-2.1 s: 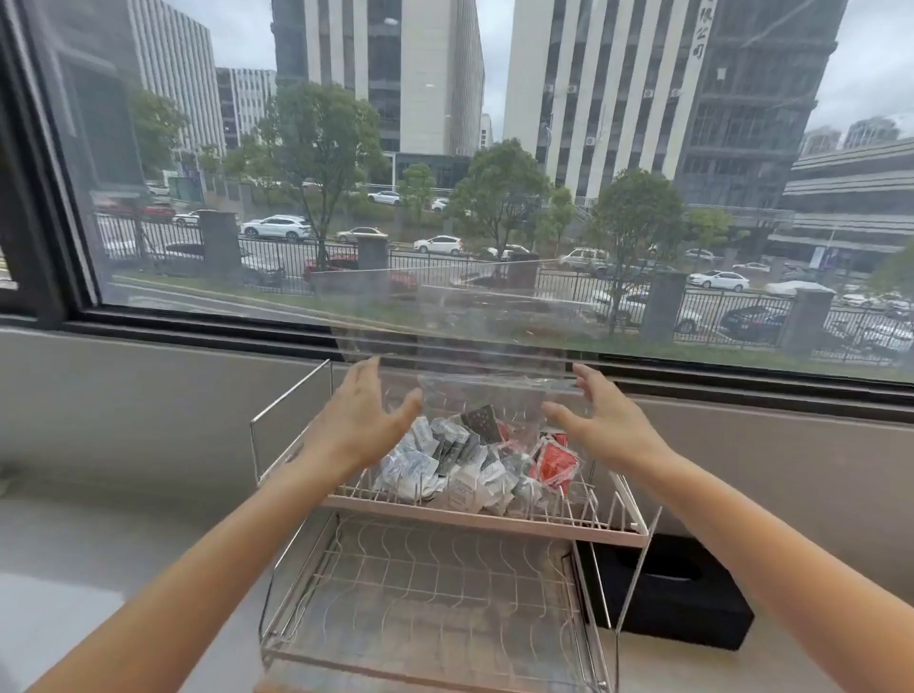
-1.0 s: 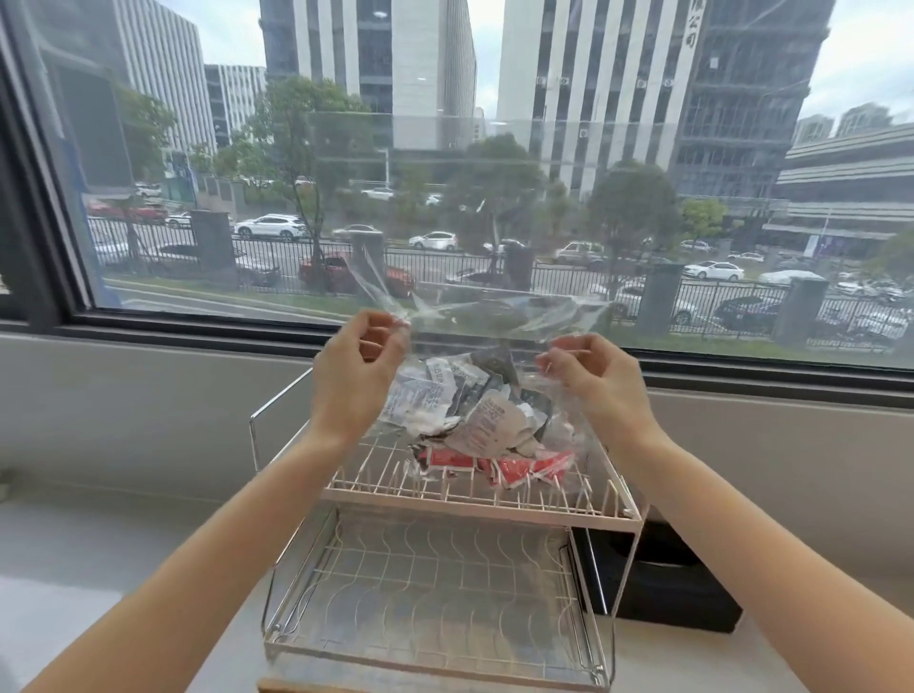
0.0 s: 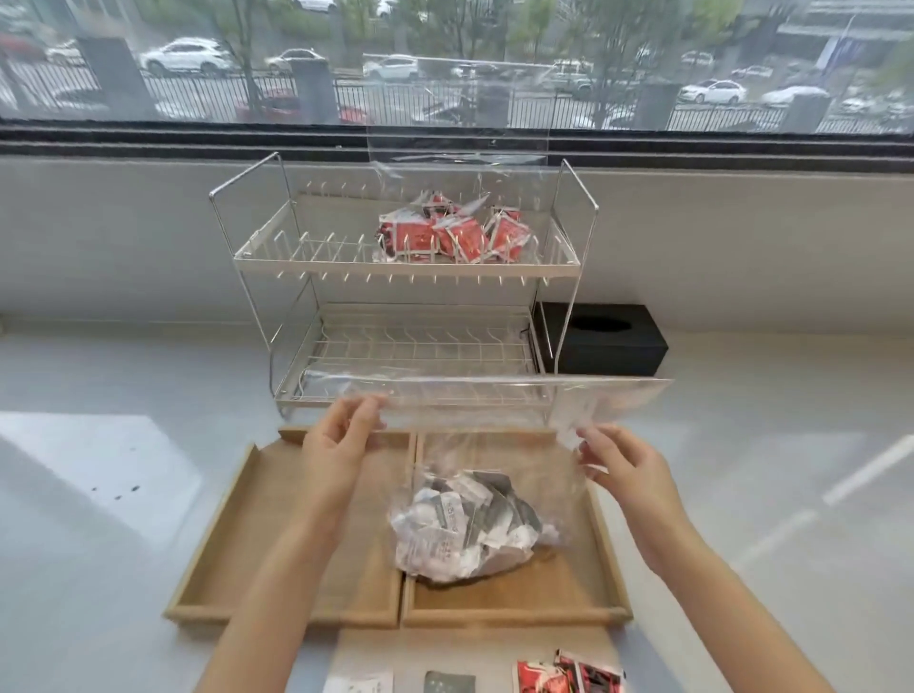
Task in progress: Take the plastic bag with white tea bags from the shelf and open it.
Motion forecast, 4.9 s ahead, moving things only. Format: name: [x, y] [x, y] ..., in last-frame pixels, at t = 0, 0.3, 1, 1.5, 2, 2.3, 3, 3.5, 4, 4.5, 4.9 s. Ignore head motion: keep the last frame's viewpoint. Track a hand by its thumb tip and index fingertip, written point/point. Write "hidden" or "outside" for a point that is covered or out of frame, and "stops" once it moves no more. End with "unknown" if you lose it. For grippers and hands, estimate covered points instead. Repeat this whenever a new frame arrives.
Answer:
clear plastic bag for white tea bags: [478, 469] [481, 458] [485, 470] [483, 455] [493, 451] [487, 438] [487, 430] [491, 428] [487, 425] [483, 431] [478, 432]
left hand: [377, 397]/[389, 402] [375, 385]/[393, 383] [417, 395]/[434, 379] [403, 389]/[419, 374] [399, 388]/[417, 374] [394, 380]/[411, 369] [380, 372]/[399, 359] [377, 372]/[395, 360] [371, 370]/[387, 351] [443, 542]/[408, 449] [440, 534]/[422, 481]
right hand: [584, 427]/[571, 431] [609, 396]/[592, 389] [438, 375]/[423, 385] [459, 333]/[456, 340] [510, 373]/[503, 383] [529, 298]/[509, 306] [581, 316]/[570, 319] [633, 308]/[634, 330] [657, 395]/[618, 369] [531, 531]/[533, 506] [530, 528]/[529, 513]

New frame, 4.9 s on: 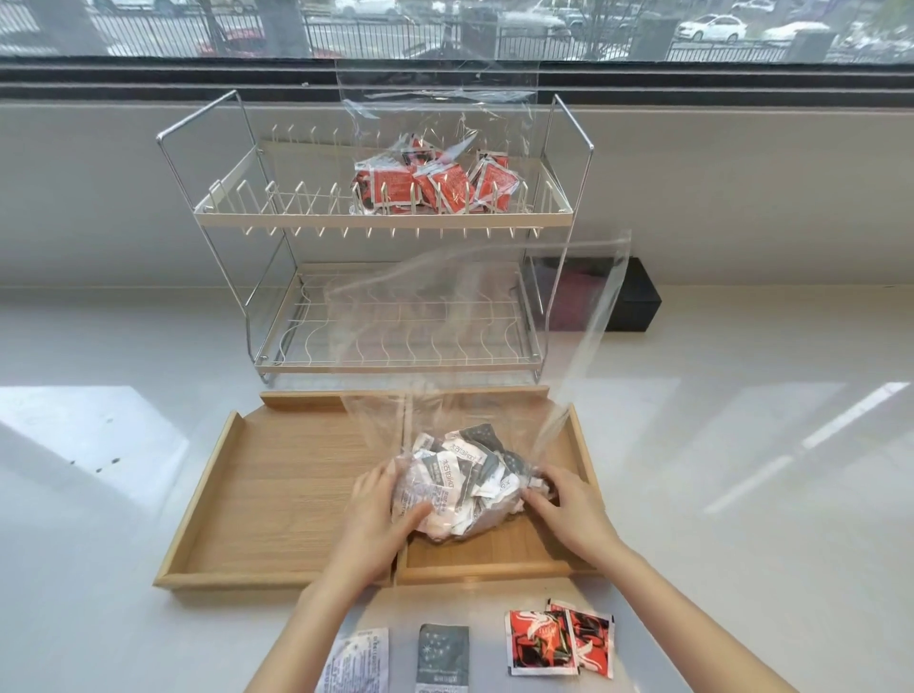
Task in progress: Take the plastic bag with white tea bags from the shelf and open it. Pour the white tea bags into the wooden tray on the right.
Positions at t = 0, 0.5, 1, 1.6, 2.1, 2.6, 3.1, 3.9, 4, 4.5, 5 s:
clear plastic bag for white tea bags: [468, 393] [474, 409] [475, 444] [487, 465] [513, 442] [506, 405] [517, 369] [498, 272] [493, 341] [458, 307] [460, 447]
bunch of white and grey tea bags: [464, 483] [485, 501] [495, 511] [491, 494] [497, 446] [490, 438] [503, 471] [500, 485] stops
left hand: [432, 495]/[412, 444] [414, 478]/[419, 469] [441, 576]/[415, 484] [390, 518]/[406, 507] [387, 419]/[397, 412] [366, 368]/[380, 365] [356, 268]/[357, 268] [287, 212]/[298, 184] [303, 292]/[306, 272] [293, 276]/[297, 254] [376, 568]/[379, 541]
right hand: [522, 485]/[521, 471] [554, 486]/[553, 492] [583, 541]/[578, 505] [619, 512]/[601, 508] [646, 412]/[639, 425] [658, 345]/[656, 363] [690, 222]/[702, 232] [741, 159]/[754, 180] [705, 243]/[716, 273] [664, 253]/[667, 266] [575, 537]/[575, 514]

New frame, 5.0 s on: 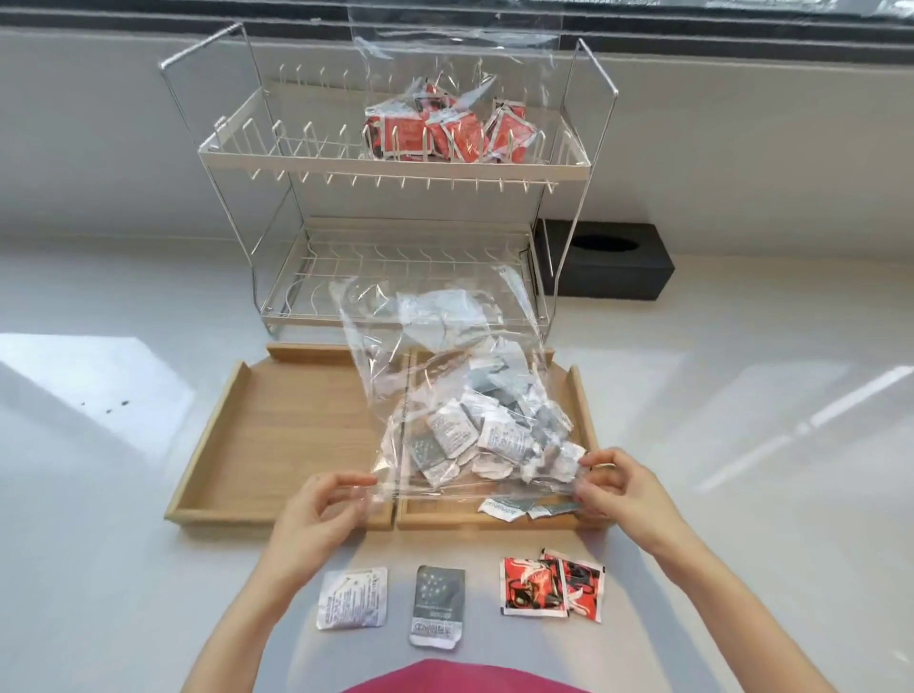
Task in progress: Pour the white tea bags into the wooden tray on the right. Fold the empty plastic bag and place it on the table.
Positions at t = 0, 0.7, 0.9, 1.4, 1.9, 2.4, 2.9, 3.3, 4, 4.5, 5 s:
clear plastic bag for white tea bags: [464, 400] [461, 391] [460, 389] [462, 424] [462, 393] [544, 360] [655, 344] [656, 356] [632, 340] [622, 343] [618, 348]
left hand: [378, 509]/[381, 485] [366, 363]/[384, 394] [372, 372]/[386, 383] [333, 383]/[363, 390] [347, 333]/[356, 307] [398, 287]/[406, 289] [556, 272]/[569, 271] [615, 288]/[600, 271] [639, 310]/[605, 290] [615, 323]/[599, 297] [608, 332]/[595, 306]
right hand: [573, 490]/[574, 469] [551, 352]/[537, 370] [542, 360]/[532, 372] [563, 345]/[552, 350] [583, 334]/[581, 303] [689, 271]/[689, 280] [786, 280]/[772, 271] [731, 295]/[734, 272] [650, 314]/[645, 290] [637, 326]/[636, 302] [628, 333]/[631, 309]

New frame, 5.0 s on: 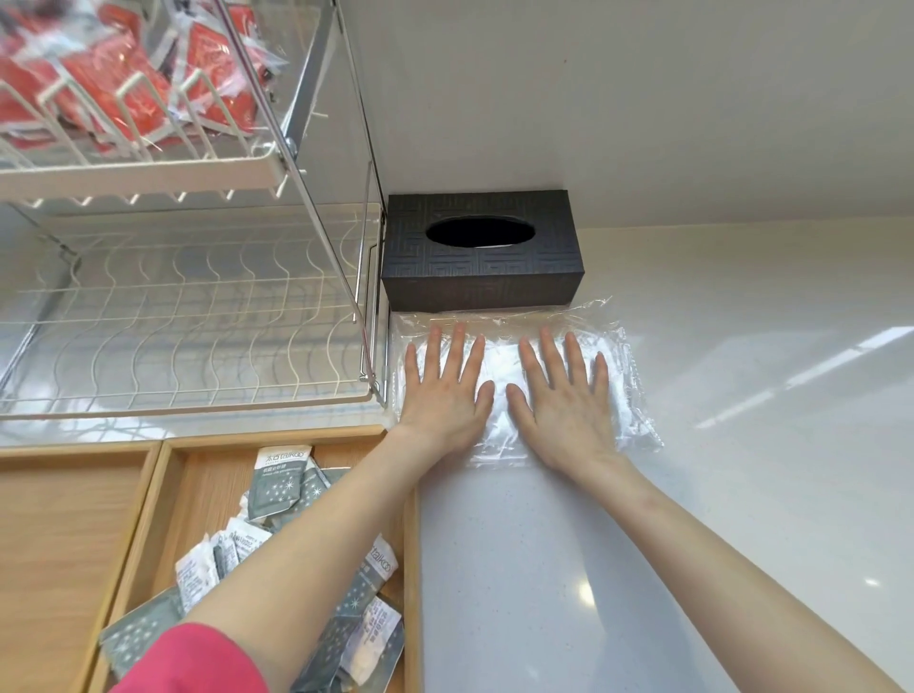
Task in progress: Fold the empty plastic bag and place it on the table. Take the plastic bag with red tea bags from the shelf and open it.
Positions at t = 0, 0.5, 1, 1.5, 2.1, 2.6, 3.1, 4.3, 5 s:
clear plastic bag for red tea bags: [136, 60] [136, 60] [136, 60] [136, 60] [136, 60] outside outside outside outside
bunch of red tea bags: [129, 79] [129, 79] [129, 79] [129, 79] [129, 79] [125, 88] [111, 91] outside outside
left hand: [487, 377]/[476, 331] [501, 390]/[478, 323] [389, 491]/[348, 376] outside outside outside outside outside outside
right hand: [512, 381]/[526, 334] [521, 383]/[538, 327] [434, 491]/[480, 376] outside outside outside outside outside/[5, 670] outside

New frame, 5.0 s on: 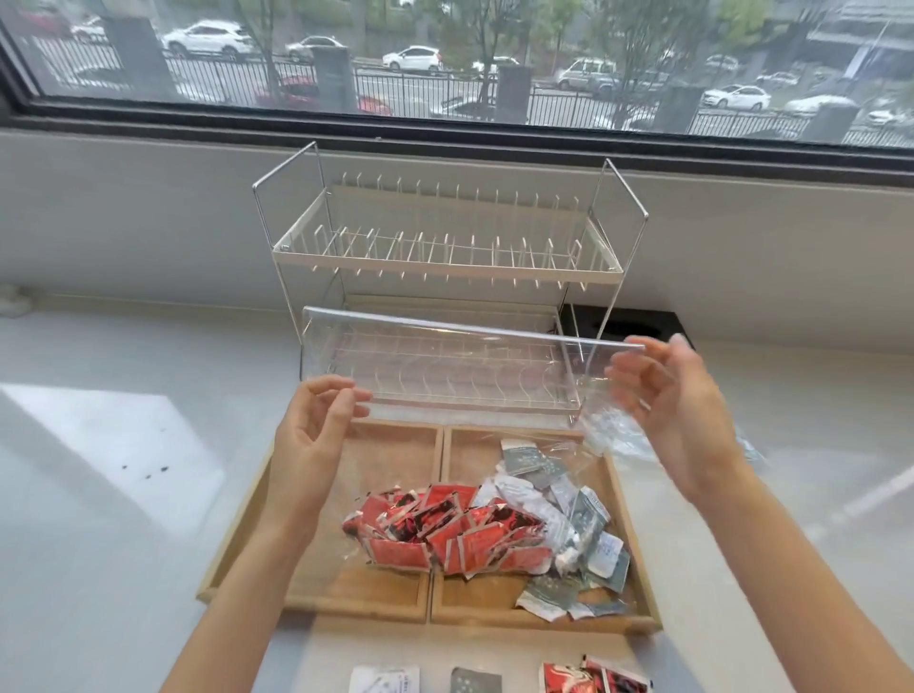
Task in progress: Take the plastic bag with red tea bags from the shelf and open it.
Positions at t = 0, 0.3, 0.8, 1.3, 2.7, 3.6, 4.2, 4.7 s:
clear plastic bag for red tea bags: [457, 440] [459, 451] [463, 467] [460, 475] [459, 457] [462, 434] [464, 440] [470, 425]
left hand: [356, 389]/[359, 386] [361, 373]/[378, 375] [412, 400]/[423, 393] [420, 426]/[388, 405] [374, 393]/[395, 407] [345, 376]/[362, 394] [327, 377]/[347, 392] [323, 373]/[343, 386]
right hand: [667, 332]/[623, 342] [577, 244]/[540, 259] [403, 371]/[397, 416] [404, 407]/[378, 429] [455, 332]/[432, 371] [522, 298]/[491, 318] [543, 349]/[526, 374] [643, 236]/[587, 277]

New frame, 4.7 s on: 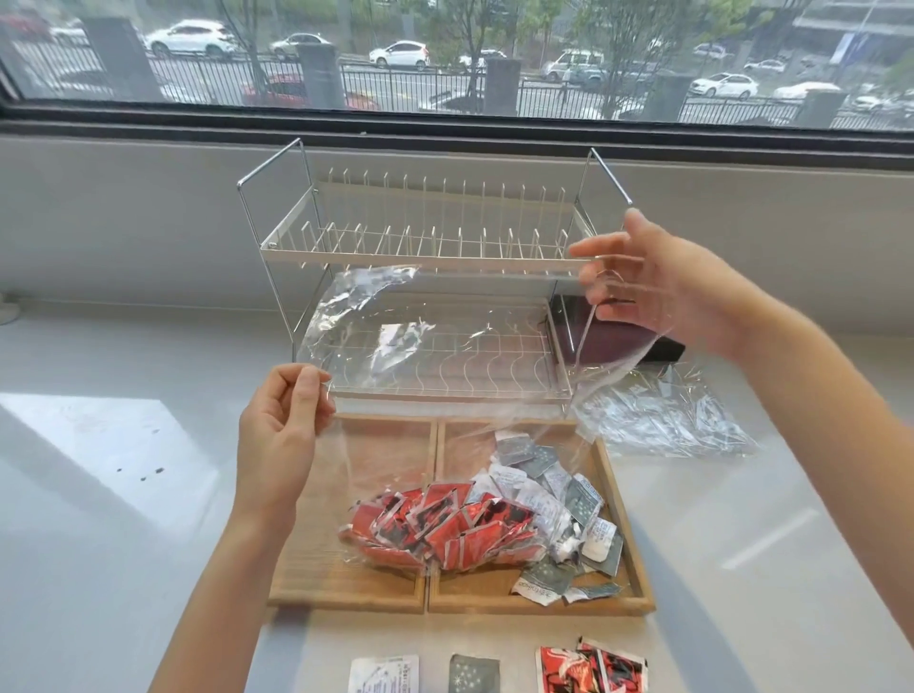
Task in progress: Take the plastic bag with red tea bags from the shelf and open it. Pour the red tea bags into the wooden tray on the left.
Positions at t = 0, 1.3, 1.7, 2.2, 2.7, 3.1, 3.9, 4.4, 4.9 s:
clear plastic bag for red tea bags: [460, 414] [435, 406] [405, 402] [355, 503] [348, 520] [321, 490] [301, 377] [368, 305] [452, 461]
bunch of red tea bags: [444, 529] [439, 519] [416, 511] [359, 564] [350, 525] [333, 495] [328, 518] [332, 533] [332, 533]
left hand: [313, 367]/[332, 380] [378, 549]/[365, 502] [350, 537]/[336, 500] [264, 580]/[242, 535] [232, 574]/[256, 571] [163, 487]/[195, 487] [54, 290]/[67, 239] [95, 236]/[94, 166] [333, 537]/[338, 512]
right hand: [624, 222]/[570, 265] [518, 514]/[508, 489] [497, 493]/[483, 481] [438, 543]/[436, 537] [442, 513]/[437, 518] [439, 421]/[439, 423] [453, 242]/[453, 251] [563, 159]/[574, 158] [567, 511]/[573, 486]

